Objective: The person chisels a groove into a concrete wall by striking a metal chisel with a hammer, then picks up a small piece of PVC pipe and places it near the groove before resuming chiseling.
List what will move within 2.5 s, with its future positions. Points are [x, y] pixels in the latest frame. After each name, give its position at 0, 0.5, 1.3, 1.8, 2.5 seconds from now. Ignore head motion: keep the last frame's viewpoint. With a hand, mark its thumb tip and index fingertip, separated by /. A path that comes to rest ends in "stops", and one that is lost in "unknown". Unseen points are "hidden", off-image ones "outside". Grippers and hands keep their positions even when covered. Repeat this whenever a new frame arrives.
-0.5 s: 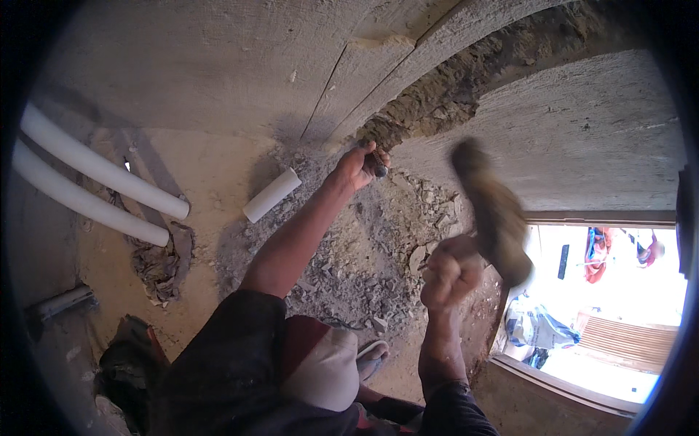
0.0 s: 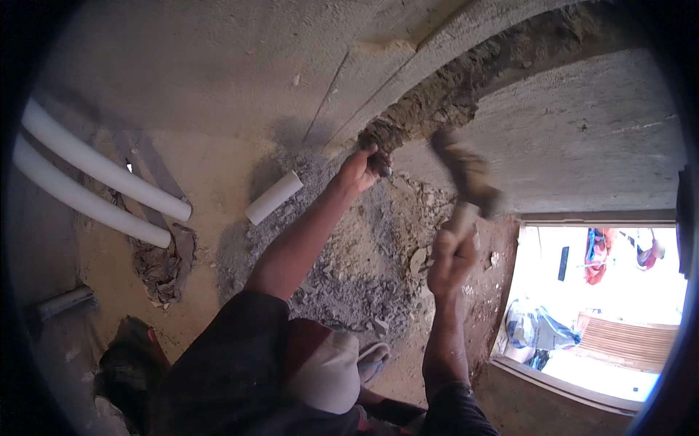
hammer with wooden handle: [466, 194] [418, 191] [552, 262] [400, 190] [397, 169]
left hand: [373, 138]/[379, 146] [373, 150]/[377, 153] [369, 141]/[377, 142] [366, 138]/[377, 137] [369, 161]/[370, 142]
right hand: [444, 228]/[440, 232] [412, 235]/[420, 235] [499, 259]/[486, 236] [400, 216]/[414, 215] [405, 202]/[420, 197]

